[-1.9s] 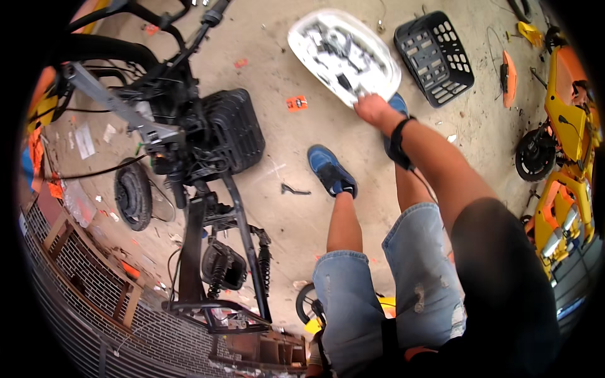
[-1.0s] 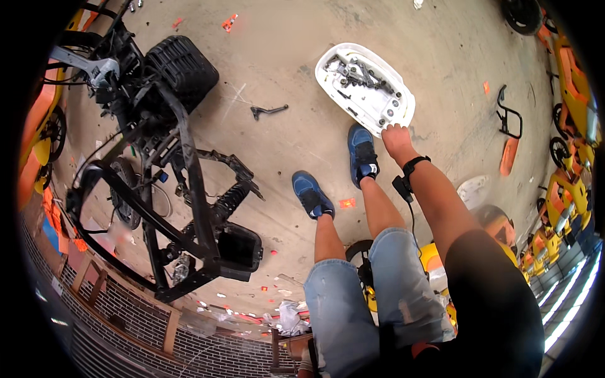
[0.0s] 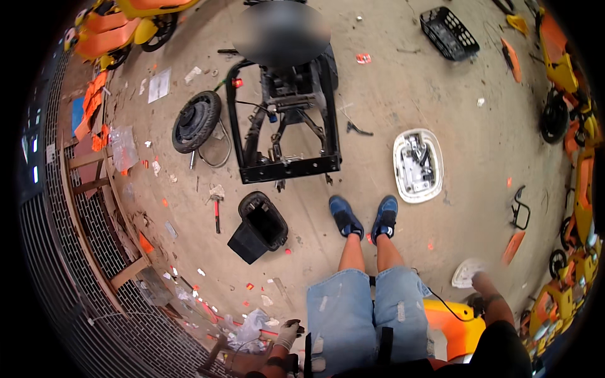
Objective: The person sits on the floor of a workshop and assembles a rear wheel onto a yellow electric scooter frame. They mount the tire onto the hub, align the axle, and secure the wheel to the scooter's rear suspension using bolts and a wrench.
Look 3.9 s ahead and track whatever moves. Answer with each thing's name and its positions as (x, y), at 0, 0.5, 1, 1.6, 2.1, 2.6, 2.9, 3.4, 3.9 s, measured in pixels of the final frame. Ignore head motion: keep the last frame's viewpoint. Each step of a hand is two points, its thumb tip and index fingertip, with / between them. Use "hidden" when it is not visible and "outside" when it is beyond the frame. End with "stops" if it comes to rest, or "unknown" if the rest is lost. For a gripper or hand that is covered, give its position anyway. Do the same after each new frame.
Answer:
black plastic scooter storage bucket: (260, 225) (261, 224) (269, 224) (288, 238) (289, 239) (282, 242) stops
left hand: (297, 322)/(299, 321) (274, 241)/(272, 237) (276, 241)/(276, 242) (294, 251)/(299, 249) (283, 249)/(289, 246) (274, 258)/(284, 249) (202, 230)/(206, 225) (247, 239)/(245, 238) (249, 236)/(250, 231)
right hand: (473, 280)/(473, 279) (467, 339)/(472, 340) (437, 311)/(436, 311) (414, 308)/(414, 309) (346, 321)/(346, 320) (282, 263)/(284, 259) (309, 265)/(312, 263) (304, 275)/(309, 274) (308, 279)/(314, 281)

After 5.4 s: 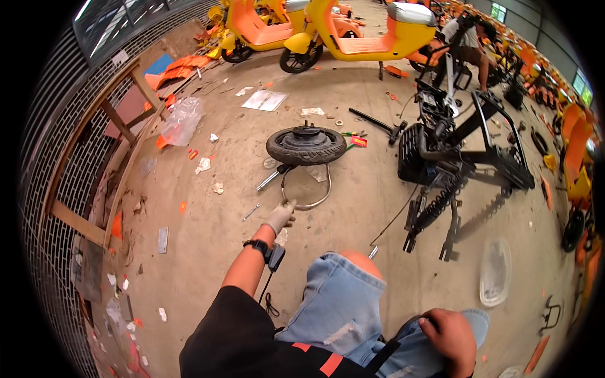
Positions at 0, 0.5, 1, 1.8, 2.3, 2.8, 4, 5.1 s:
black hub-motor wheel with tire: (305, 146) (310, 147) (309, 149) (332, 177) (303, 179) (347, 170) (370, 207) (363, 233)
round black drum brake plate: (306, 131) (309, 135) (309, 136) (338, 162) (307, 167) (363, 176) (397, 250) (397, 250)
left hand: (295, 200)/(291, 202) (288, 147)/(289, 151) (287, 163)/(284, 155) (305, 173)/(305, 175) (266, 173)/(267, 176) (336, 180)/(317, 164) (353, 254)/(350, 232) (381, 197)/(372, 176)
right hand: (421, 324)/(425, 322) (451, 299)/(450, 302) (446, 299)/(447, 299) (453, 303)/(455, 303) (445, 299)/(447, 301) (434, 286)/(438, 289) (365, 214)/(401, 201) (340, 266)/(373, 239)

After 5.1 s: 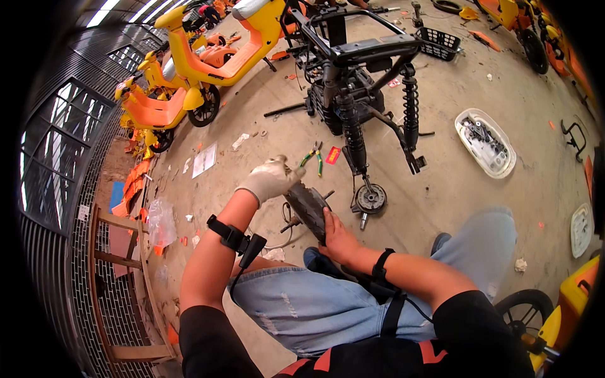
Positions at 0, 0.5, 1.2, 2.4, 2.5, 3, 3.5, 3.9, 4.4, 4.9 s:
black hub-motor wheel with tire: (310, 210) (289, 217) stops
round black drum brake plate: (371, 198) (371, 198) (372, 197) (330, 206) (329, 205) (331, 208) (319, 209) (313, 211) stops
left hand: (295, 173)/(281, 161) (271, 185)/(255, 172) (270, 187)/(254, 177) (276, 190)/(256, 177) (277, 189)/(259, 177) (281, 185)/(266, 176) (278, 186)/(263, 176) (279, 186)/(263, 177) (277, 187)/(260, 175) (277, 188)/(257, 176)
right hand: (320, 247)/(328, 208) (304, 254)/(294, 230) (379, 202)/(380, 209) (331, 197)/(336, 200) (329, 198)/(338, 200) (328, 205)/(338, 202) (315, 211)/(325, 206) (314, 201)/(319, 206) (320, 220)/(316, 205) (331, 236)/(319, 217)

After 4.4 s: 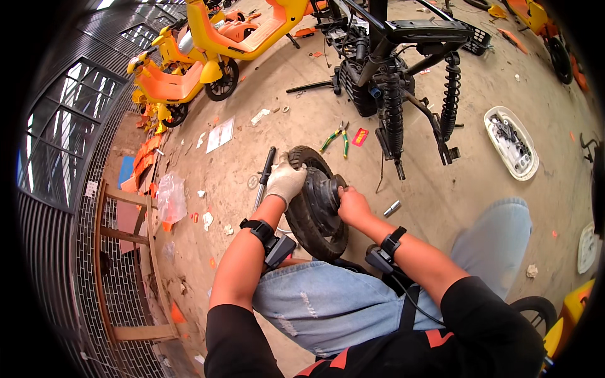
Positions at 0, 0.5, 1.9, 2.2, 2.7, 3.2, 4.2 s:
right hand: (345, 204)/(340, 189) (354, 222)/(344, 202) (350, 192)/(352, 184) (346, 196)/(348, 191) (335, 193)/(342, 202) (334, 192)/(343, 203) (334, 188)/(334, 185)

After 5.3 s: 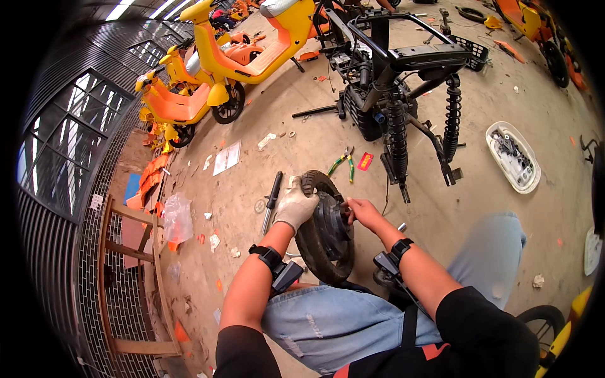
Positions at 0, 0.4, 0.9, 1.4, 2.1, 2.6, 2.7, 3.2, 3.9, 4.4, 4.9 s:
left hand: (316, 192)/(297, 181) (315, 191)/(294, 178) (312, 193)/(292, 178) (315, 192)/(295, 177) (321, 190)/(302, 178) (323, 192)/(303, 175) (321, 192)/(302, 177) (311, 194)/(294, 176) (307, 196)/(286, 182) (297, 204)/(280, 187) (314, 196)/(291, 182)
right hand: (348, 200)/(344, 209) (363, 201)/(360, 208) (357, 193)/(344, 203) (365, 211)/(362, 215) (367, 192)/(355, 197) (368, 202)/(364, 208) (363, 207)/(360, 213) (362, 197)/(356, 198) (343, 200)/(339, 201) (330, 222)/(333, 229) (351, 208)/(344, 218)

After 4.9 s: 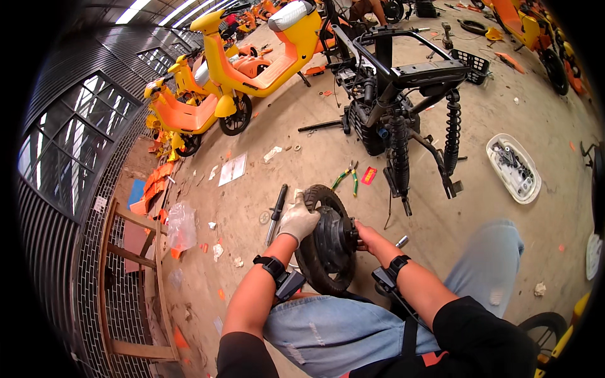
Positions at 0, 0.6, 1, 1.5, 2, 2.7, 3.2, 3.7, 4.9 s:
black hub-motor wheel with tire: (324, 239) (322, 240) (323, 239) (324, 240) (321, 241) (323, 239) (329, 231) (341, 238) (358, 236)
round black drum brake plate: (348, 235) (341, 236) (344, 235) (344, 235) (340, 237) (344, 235) (341, 239) (343, 253) (349, 255)
left hand: (319, 208)/(297, 194) (314, 209)/(293, 193) (313, 209)/(295, 192) (314, 210)/(297, 193) (308, 212)/(291, 195) (313, 215)/(299, 191) (323, 224)/(330, 192) (339, 235)/(351, 208) (339, 245)/(341, 206)
right hand: (354, 221)/(347, 231) (363, 199)/(356, 215) (359, 223)/(356, 228) (357, 224)/(355, 230) (344, 244)/(353, 255) (360, 213)/(361, 216) (365, 183)/(362, 183) (353, 195)/(353, 195) (372, 201)/(375, 209)

